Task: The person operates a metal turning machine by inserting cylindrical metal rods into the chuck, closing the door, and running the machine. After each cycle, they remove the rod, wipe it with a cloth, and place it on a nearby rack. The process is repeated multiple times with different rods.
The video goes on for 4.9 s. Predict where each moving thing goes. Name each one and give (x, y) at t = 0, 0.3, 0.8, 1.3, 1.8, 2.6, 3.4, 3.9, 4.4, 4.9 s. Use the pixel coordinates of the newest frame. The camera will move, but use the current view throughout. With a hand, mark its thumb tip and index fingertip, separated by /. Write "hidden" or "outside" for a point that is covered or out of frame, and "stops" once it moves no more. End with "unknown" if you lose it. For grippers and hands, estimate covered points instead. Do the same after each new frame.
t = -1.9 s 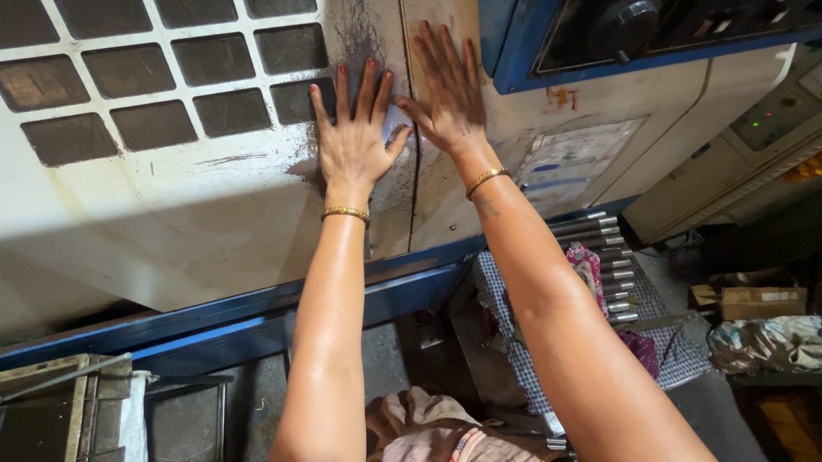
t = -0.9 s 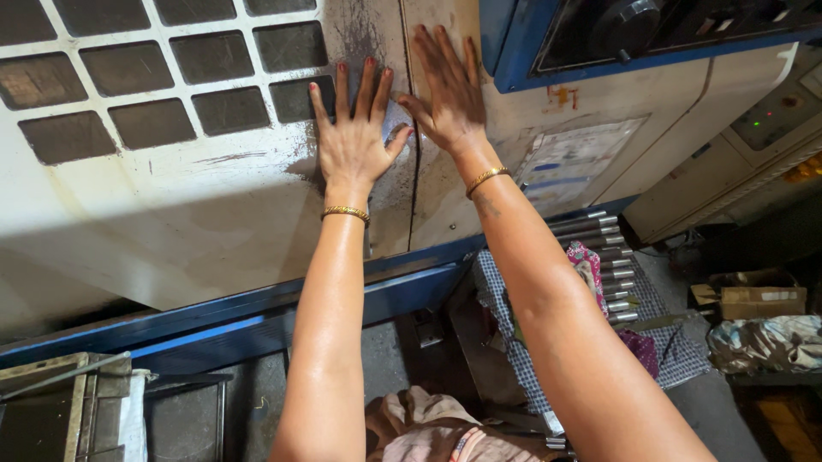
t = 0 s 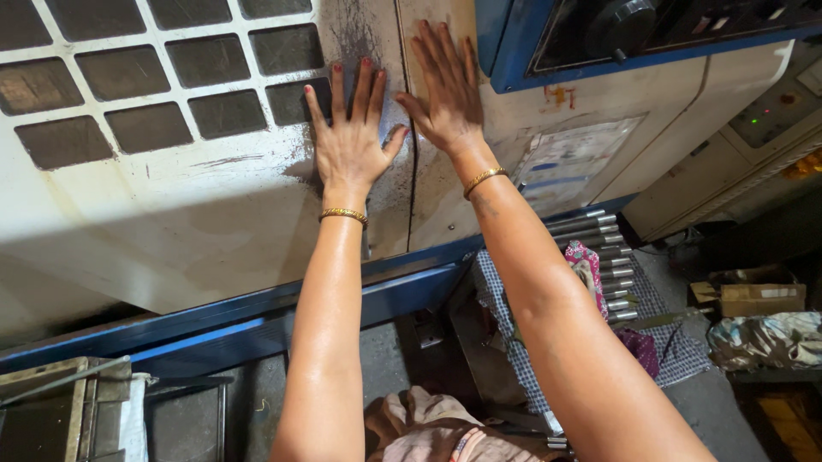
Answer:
left hand: (408, 128)/(379, 71) (409, 128)/(380, 71) (408, 128)/(380, 70) (402, 127)/(376, 71) (392, 126)/(366, 70) (386, 123)/(362, 69) (387, 122)/(363, 70) (383, 126)/(359, 72) (376, 120)/(356, 75) (366, 167)/(360, 137)
right hand: (394, 96)/(418, 35) (395, 95)/(418, 37) (397, 93)/(412, 40) (395, 93)/(408, 43) (385, 92)/(400, 39) stops

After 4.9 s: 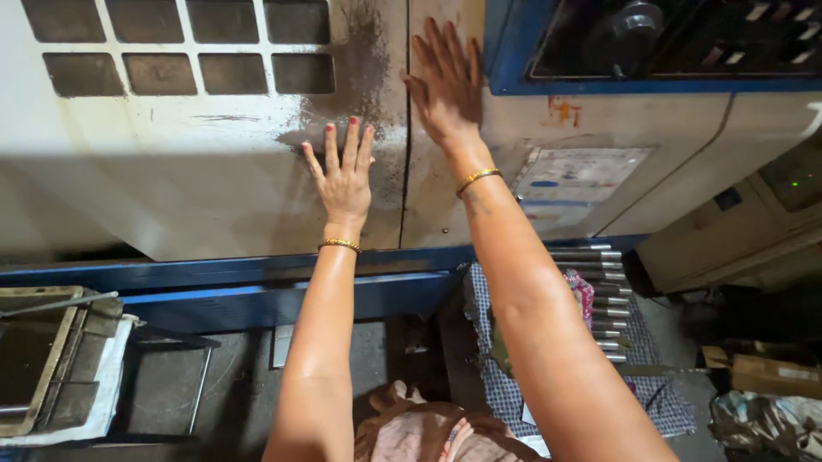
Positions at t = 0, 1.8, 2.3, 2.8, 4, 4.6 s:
white sliding machine door with window grid: (216, 115) (80, 168) (70, 153) (53, 158) (31, 133) (31, 133)
left hand: (373, 157)/(370, 127) (123, 171)/(121, 137) (91, 173)/(86, 138) (92, 175)/(86, 141) (88, 222)/(70, 196) (95, 221)/(76, 197)

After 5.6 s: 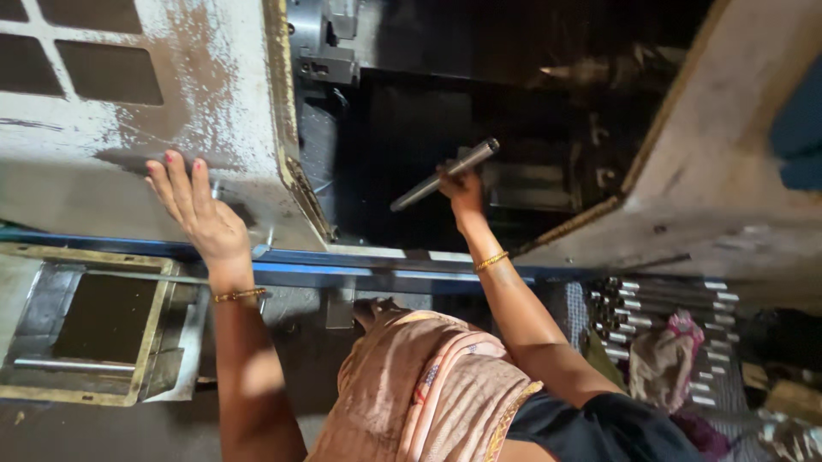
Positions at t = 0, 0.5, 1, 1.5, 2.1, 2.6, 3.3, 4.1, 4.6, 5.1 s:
shiny machined metal rod: (444, 175) (480, 235) (565, 334) (647, 435) (663, 427) (680, 445) (714, 440) stops
dark metal rod with bright ends: hidden hidden hidden hidden hidden hidden (623, 375) (623, 375) (625, 371) (692, 383)
pink patterned and beige cloth: (664, 359) (664, 359) (664, 359) (664, 359) (664, 359) (670, 371) (658, 406) (661, 405) (677, 424) (677, 424)
left hand: (207, 192)/(201, 159) (215, 178)/(202, 134) (225, 220)/(184, 212) (433, 304)/(441, 292) (519, 358)/(527, 351) (589, 363)/(618, 354) (619, 438)/(635, 448) (580, 339)/(578, 330) (596, 343)/(586, 337) (691, 402)/(695, 387)
right hand: (438, 170)/(445, 156) (469, 232)/(480, 214) (571, 328)/(580, 318) (656, 427)/(656, 425) (666, 405)/(662, 403) (686, 423)/(677, 429) (634, 389)/(628, 381) (599, 390)/(618, 378) (630, 377)/(649, 356) (708, 379)/(728, 365)

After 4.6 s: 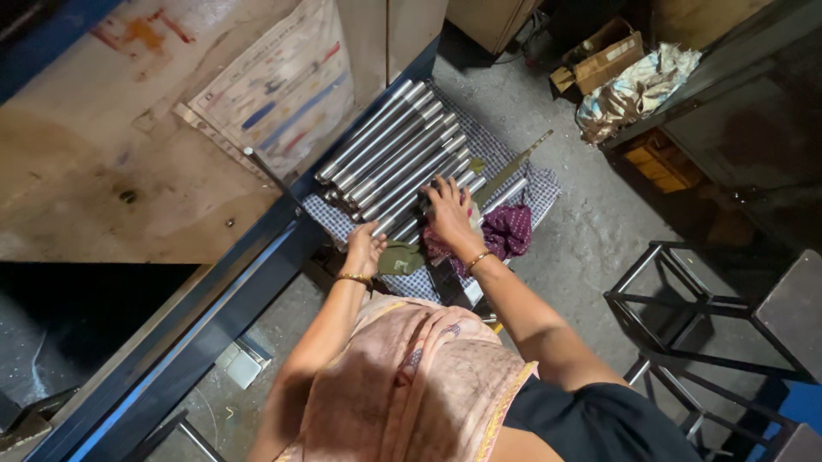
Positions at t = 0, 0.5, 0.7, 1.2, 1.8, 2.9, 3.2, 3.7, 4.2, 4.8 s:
dark metal rod with bright ends: (421, 208) (458, 174) (476, 163) (330, 233) (107, 342) outside outside outside outside outside
left hand: (379, 213)/(374, 213) (445, 205)/(445, 186) (410, 248)/(416, 238) (241, 304)/(229, 276) (33, 436)/(15, 423) outside outside outside outside outside
right hand: (427, 209)/(422, 181) (459, 162)/(460, 137) (460, 162)/(471, 142) (357, 222)/(339, 209) (137, 324)/(129, 287) outside outside outside outside outside

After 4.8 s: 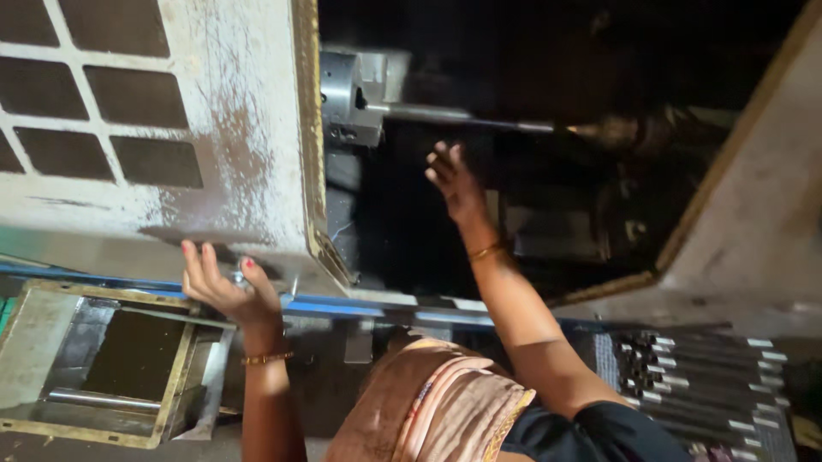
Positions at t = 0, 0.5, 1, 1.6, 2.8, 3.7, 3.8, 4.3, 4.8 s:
left hand: (245, 262)/(208, 249) (249, 237)/(236, 236) (238, 238)/(230, 236) (242, 233)/(233, 235) (240, 234)/(230, 235) (229, 239)/(218, 238) (230, 241)/(220, 239) (238, 242)/(223, 242) (238, 244)/(223, 243)
right hand: (456, 146)/(445, 136) (541, 205)/(542, 187) (685, 187)/(692, 207) (701, 183)/(716, 176) (695, 194)/(696, 181) (691, 201)/(698, 197) (694, 202)/(702, 198) (706, 206)/(714, 205) (713, 209)/(719, 209)

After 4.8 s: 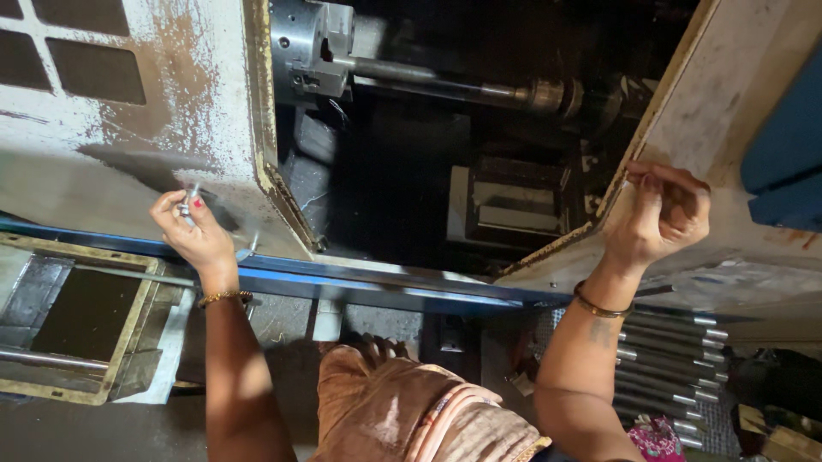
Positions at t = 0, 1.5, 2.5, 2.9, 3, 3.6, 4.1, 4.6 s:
white sliding machine door with window grid: (122, 128) (122, 128) (122, 128) (198, 152) (190, 153) (211, 129) (290, 130) (355, 140)
left hand: (196, 195)/(180, 194) (194, 192)/(179, 190) (183, 182)/(178, 183) (182, 173)/(180, 176) (186, 167)/(184, 174) (277, 191)/(275, 199) (397, 227)/(394, 222) (473, 250)/(468, 240)
right hand: (655, 171)/(660, 171) (639, 163)/(648, 161) outside outside outside (592, 192)/(611, 180) (594, 204)/(612, 188) (610, 227)/(621, 203)

